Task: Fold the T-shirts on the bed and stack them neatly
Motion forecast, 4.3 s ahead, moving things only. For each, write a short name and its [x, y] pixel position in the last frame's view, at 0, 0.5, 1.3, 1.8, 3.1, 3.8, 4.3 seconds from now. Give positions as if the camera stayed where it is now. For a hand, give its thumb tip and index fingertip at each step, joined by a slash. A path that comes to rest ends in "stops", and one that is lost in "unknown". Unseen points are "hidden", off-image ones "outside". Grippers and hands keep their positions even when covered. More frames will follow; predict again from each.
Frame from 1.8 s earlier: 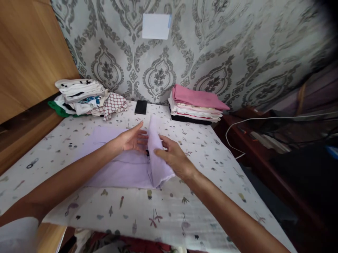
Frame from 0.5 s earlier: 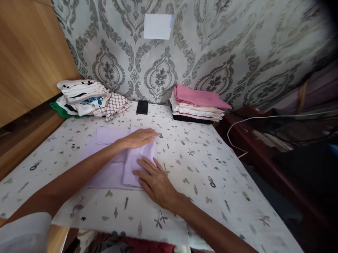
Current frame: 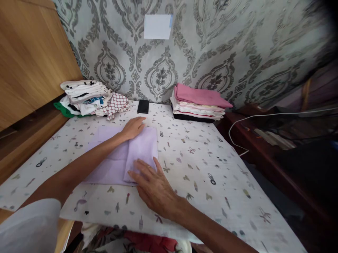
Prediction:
lavender T-shirt: [127, 156] [128, 157] [98, 157] [97, 158] [97, 156] [101, 150] [137, 149]
left hand: [145, 126]/[148, 121] [133, 144]/[135, 138] [103, 144]/[109, 134] [94, 146]/[95, 138] [108, 139]/[113, 135] [108, 127]/[111, 123] [123, 141]/[125, 134]
right hand: [143, 181]/[131, 171] [147, 154]/[148, 145] [99, 147]/[100, 135] [104, 141]/[97, 139] [120, 128]/[119, 126] [113, 163]/[114, 161] [159, 157]/[159, 149]

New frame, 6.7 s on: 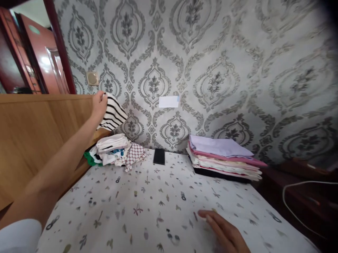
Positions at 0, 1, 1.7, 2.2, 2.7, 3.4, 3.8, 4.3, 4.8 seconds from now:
white sleeveless top with black stripes: [111, 113] outside outside [180, 252] [179, 231] [184, 240] [189, 247] outside outside
left hand: [106, 95]/[108, 99] [143, 170]/[145, 164] [135, 187]/[130, 183] unknown
right hand: [205, 215]/[198, 213] [223, 209]/[218, 208] [216, 251]/[202, 233] [239, 210]/[243, 214] [229, 196]/[230, 193] outside outside outside [230, 205]/[225, 207]

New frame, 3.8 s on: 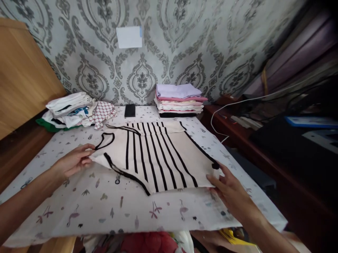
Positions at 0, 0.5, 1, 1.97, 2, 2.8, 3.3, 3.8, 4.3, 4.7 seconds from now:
white sleeveless top with black stripes: [152, 156] [154, 168] [154, 167] [155, 164] [155, 164] [152, 160] [151, 156] stops
left hand: [96, 150]/[94, 148] [103, 153]/[99, 153] [114, 129]/[116, 131] [107, 131]/[106, 125] [107, 131]/[106, 125] [142, 117]/[143, 116] [141, 115]/[142, 114] [163, 157]/[165, 145] outside/[190, 223] [129, 176]/[136, 161]
right hand: [204, 171]/[208, 159] [212, 167]/[208, 159] [181, 128]/[179, 131] [176, 129]/[175, 124] [177, 129]/[176, 124] [176, 118]/[177, 117] [179, 116]/[177, 114] [170, 140]/[166, 135] [206, 192]/[197, 176] [180, 201]/[169, 187]

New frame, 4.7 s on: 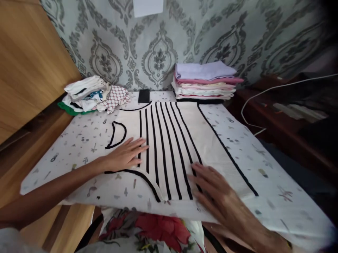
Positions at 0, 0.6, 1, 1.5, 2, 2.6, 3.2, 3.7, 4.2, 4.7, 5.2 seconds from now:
white sleeveless top with black stripes: [168, 144] [168, 144] [162, 147] [162, 140] [163, 133] [161, 134] [163, 133] [163, 133] [162, 134] [157, 134] [160, 135]
left hand: [142, 161]/[149, 148] [125, 180]/[136, 166] [155, 196]/[167, 197] [151, 170]/[158, 172] [161, 151]/[157, 148] [158, 147]/[154, 147] [115, 165]/[114, 162] [127, 157]/[127, 154] [148, 158]/[146, 157] [145, 163]/[144, 160] [148, 162]/[147, 161]
right hand: [198, 192]/[186, 177] [190, 210]/[177, 199] [252, 200]/[234, 189] [255, 181]/[247, 177] [229, 148]/[225, 141] [233, 149]/[228, 141] [227, 150]/[226, 142] [223, 150]/[224, 141] [236, 155]/[232, 151] [238, 159]/[235, 152] [234, 157]/[233, 150]

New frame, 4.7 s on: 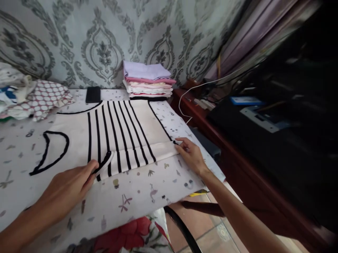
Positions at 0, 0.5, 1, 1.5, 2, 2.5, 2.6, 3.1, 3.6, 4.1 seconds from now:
white sleeveless top with black stripes: [110, 137] [113, 137] [117, 138] [111, 138] [117, 137] [116, 140] [116, 140] [116, 140] [122, 145] [120, 145]
left hand: [95, 174]/[96, 171] [98, 173]/[100, 171] [102, 193]/[100, 162] [47, 202]/[55, 201] [46, 170]/[50, 170] [38, 164]/[48, 162] [52, 172]/[61, 172] [65, 167]/[76, 147] [101, 103]/[103, 101] [106, 101]/[109, 101]
right hand: [176, 145]/[175, 140] [174, 144]/[173, 138] [145, 163]/[138, 148] [145, 163]/[137, 149] [114, 184]/[102, 176] [72, 203]/[68, 203] [71, 205]/[65, 203] [99, 161]/[90, 160] [139, 100]/[134, 98] [139, 100]/[137, 101]

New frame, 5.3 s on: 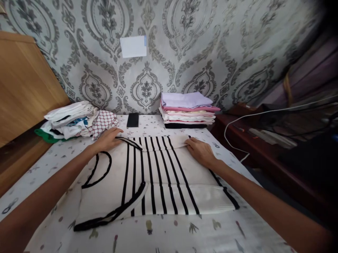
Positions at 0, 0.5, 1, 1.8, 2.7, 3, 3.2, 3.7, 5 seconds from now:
left hand: [120, 140]/[123, 133] [125, 136]/[128, 137] [122, 135]/[124, 135] [117, 140]/[122, 141] [144, 138]/[143, 131] [151, 148]/[147, 137] [149, 147]/[144, 137] [112, 135]/[112, 129] unknown
right hand: [188, 145]/[185, 144] [188, 145]/[184, 145] [190, 145]/[187, 145] [192, 146]/[186, 144] [186, 141]/[182, 138] [175, 146]/[175, 138] [175, 146]/[176, 138] [178, 146]/[177, 139] [56, 243]/[62, 212]

